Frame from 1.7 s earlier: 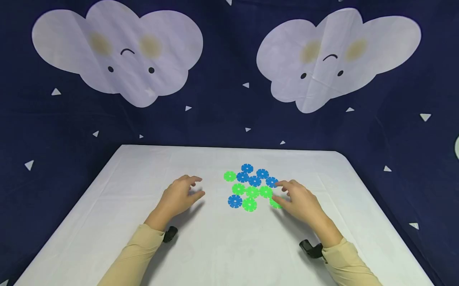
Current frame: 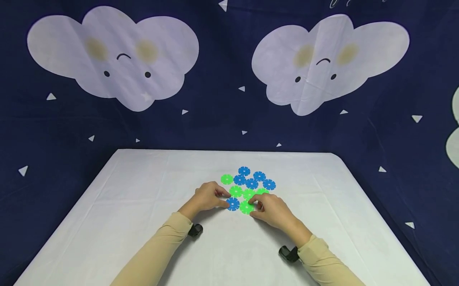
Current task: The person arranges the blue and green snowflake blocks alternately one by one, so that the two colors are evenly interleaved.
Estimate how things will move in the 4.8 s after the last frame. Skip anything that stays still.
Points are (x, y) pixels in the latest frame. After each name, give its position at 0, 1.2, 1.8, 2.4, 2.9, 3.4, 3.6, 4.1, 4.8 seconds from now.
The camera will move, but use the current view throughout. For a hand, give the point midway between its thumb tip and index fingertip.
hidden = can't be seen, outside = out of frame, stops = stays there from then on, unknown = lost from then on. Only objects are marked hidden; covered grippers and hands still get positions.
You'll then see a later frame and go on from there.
blue snowflake block: (232, 204) (233, 204) (231, 205) (219, 208) (209, 209) (204, 210) (204, 210) (204, 210) (193, 203)
left hand: (231, 203) (233, 204) (233, 206) (220, 209) (210, 210) (207, 213) (207, 213) (207, 214) (196, 205)

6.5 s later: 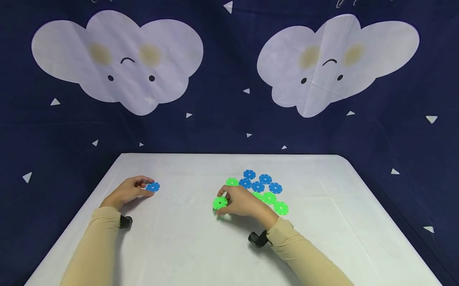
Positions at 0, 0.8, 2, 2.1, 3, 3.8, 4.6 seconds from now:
green snowflake block: (220, 203) (183, 189) (174, 189) (173, 189) (169, 189) stops
right hand: (218, 207) (181, 190) (175, 190) (175, 190) stops

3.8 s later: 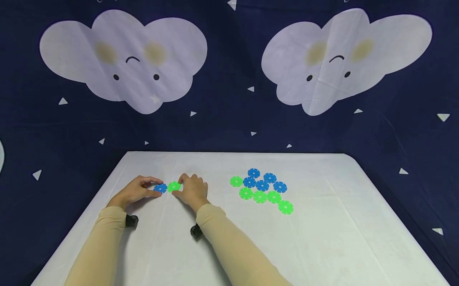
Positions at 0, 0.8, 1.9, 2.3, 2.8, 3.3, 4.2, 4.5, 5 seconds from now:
left hand: (162, 190) (163, 190) (175, 186) (180, 188) stops
right hand: (176, 189) (176, 189) (216, 165) (241, 160) (254, 167) (255, 173) (255, 173) (255, 173) (252, 172)

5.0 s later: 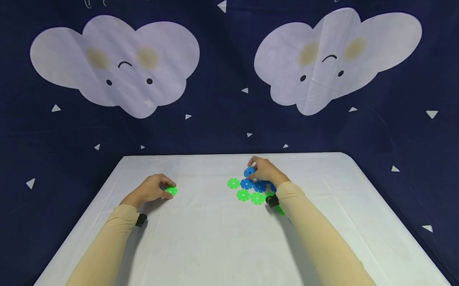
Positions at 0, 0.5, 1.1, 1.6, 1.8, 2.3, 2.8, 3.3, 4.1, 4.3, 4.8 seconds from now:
blue snowflake block: (250, 172) (249, 173) (250, 174) (240, 168) (232, 168) (213, 174) (198, 183) (189, 188) (185, 189) stops
right hand: (248, 173) (249, 174) (250, 173) (239, 169) (231, 168) (212, 175) (196, 184) (188, 190) (184, 190) stops

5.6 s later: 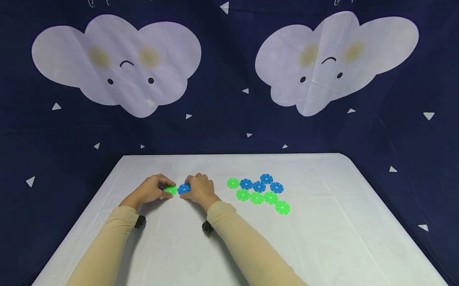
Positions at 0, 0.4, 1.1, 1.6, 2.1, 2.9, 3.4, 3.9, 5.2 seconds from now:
left hand: (175, 192) (174, 192) (175, 192) (175, 192) (177, 191) (190, 190) stops
right hand: (183, 190) (183, 190) (185, 189) (205, 179) (222, 177) (231, 183) (232, 184) (232, 184) (227, 183)

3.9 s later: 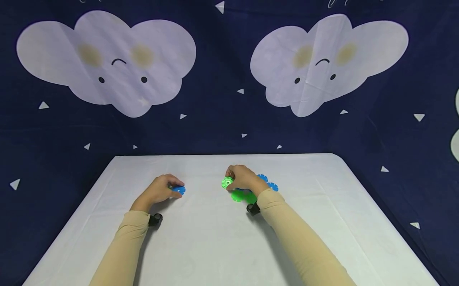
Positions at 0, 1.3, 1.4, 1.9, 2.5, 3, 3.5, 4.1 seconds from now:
green snowflake block: (227, 183) (224, 183) (222, 183) (212, 184) (198, 189) (194, 188) stops
right hand: (227, 185) (222, 184) (221, 183) (211, 185) (196, 189) (193, 189) stops

